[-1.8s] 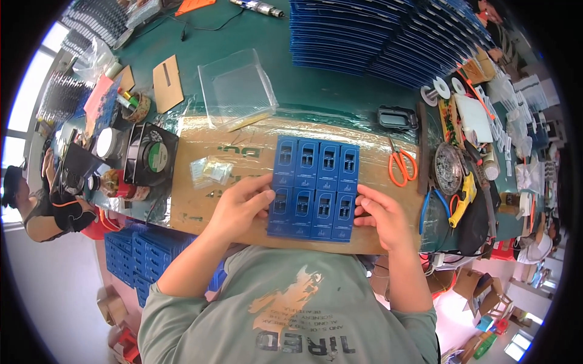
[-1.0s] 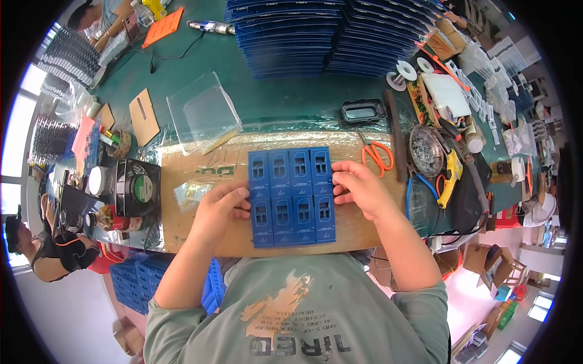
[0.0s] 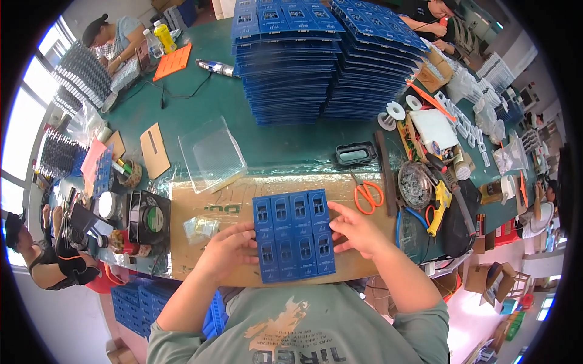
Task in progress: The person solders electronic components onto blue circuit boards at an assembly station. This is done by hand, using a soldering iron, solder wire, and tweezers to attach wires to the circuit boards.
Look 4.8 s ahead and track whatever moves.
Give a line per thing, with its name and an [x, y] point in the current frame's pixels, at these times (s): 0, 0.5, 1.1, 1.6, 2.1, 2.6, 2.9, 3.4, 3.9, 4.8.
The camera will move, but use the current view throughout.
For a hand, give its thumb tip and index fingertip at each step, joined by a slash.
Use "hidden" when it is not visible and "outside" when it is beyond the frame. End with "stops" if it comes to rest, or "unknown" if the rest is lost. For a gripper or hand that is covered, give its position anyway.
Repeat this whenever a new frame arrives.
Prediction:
blue circuit board panel: [293, 236] [295, 235] [303, 232] [299, 239] [300, 219] [298, 202] [405, 19] [381, 14] stops
left hand: [247, 234]/[256, 226] [249, 234]/[259, 222] [259, 248]/[256, 242] [258, 271]/[261, 272] [247, 263]/[251, 264] [250, 255]/[244, 257] [248, 254]/[245, 249] [245, 258]/[243, 252] [247, 256]/[244, 250] [290, 300]/[286, 295]
right hand: [331, 223]/[328, 207] [333, 230]/[331, 206] [361, 231]/[357, 215] [379, 240]/[366, 223] [388, 244]/[363, 228] [389, 224]/[376, 204] [469, 94]/[458, 76] [433, 44]/[428, 38] [449, 40]/[443, 38] [292, 284]/[287, 280]

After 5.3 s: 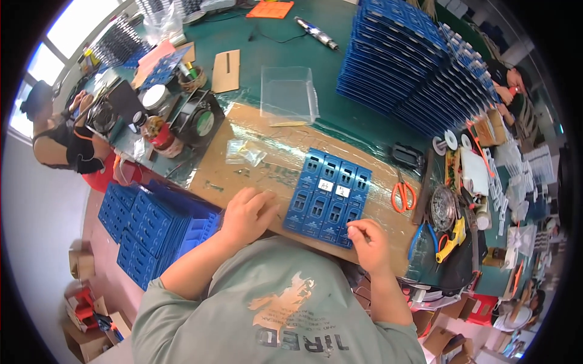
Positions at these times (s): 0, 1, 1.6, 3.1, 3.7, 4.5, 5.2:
blue board jig with two white labels: [329, 197] [326, 197] [335, 146] [305, 31] [299, 35] [309, 59] [321, 114]
left hand: [275, 209]/[272, 198] [286, 214]/[284, 195] [292, 199]/[288, 171] [281, 183]/[281, 172] [279, 184]/[279, 173] [278, 184]/[277, 172] [259, 179]/[261, 167]
right hand: [349, 232]/[347, 228] [364, 222]/[360, 210] [381, 160]/[386, 130] [337, 47]/[344, 22] [339, 60]/[343, 37] [352, 82]/[358, 68] [372, 144]/[374, 130]

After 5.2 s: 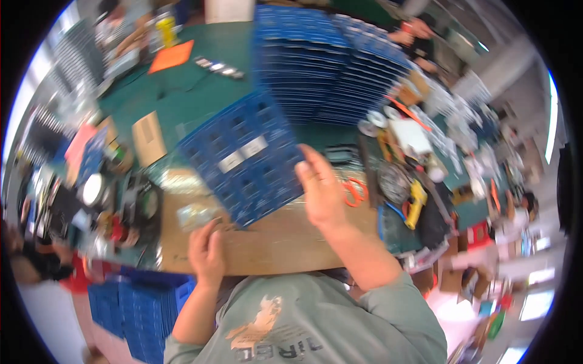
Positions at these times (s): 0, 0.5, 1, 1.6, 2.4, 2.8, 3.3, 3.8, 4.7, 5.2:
blue board jig with two white labels: [246, 157] [476, 176] [485, 164] [439, 143] [418, 135] [408, 141] [405, 139] [412, 134] stops
left hand: [217, 234]/[213, 223] [203, 231]/[202, 222] [202, 230]/[201, 223] [208, 229]/[205, 222] [209, 229]/[206, 222] [210, 229]/[206, 222] [210, 228]/[207, 221] [223, 229]/[218, 222] [240, 234]/[236, 224] [243, 239]/[239, 227]
right hand: [303, 164]/[299, 148] [494, 218]/[492, 201] [494, 196]/[488, 190] [453, 161]/[448, 160] [439, 151]/[433, 152] [433, 152]/[428, 155] [428, 149]/[423, 153] [422, 148]/[421, 138] [202, 107]/[201, 106] [212, 111]/[212, 109]

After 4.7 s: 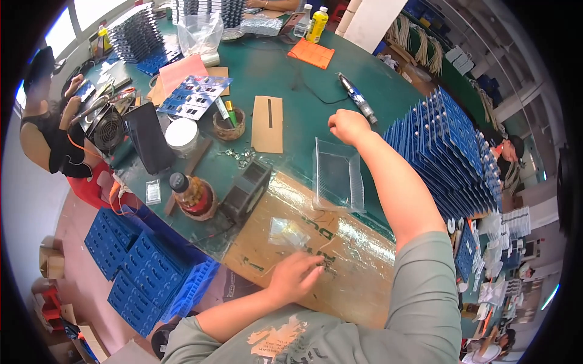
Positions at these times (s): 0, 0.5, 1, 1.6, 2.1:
left hand: [320, 271]/[321, 260] [321, 276]/[322, 264] [321, 273]/[321, 261] [321, 267]/[320, 255] [295, 272]/[299, 263]
right hand: [334, 129]/[332, 127] [336, 136]/[335, 133] [342, 129]/[344, 128] [353, 192]/[353, 191] [343, 212]/[341, 206]

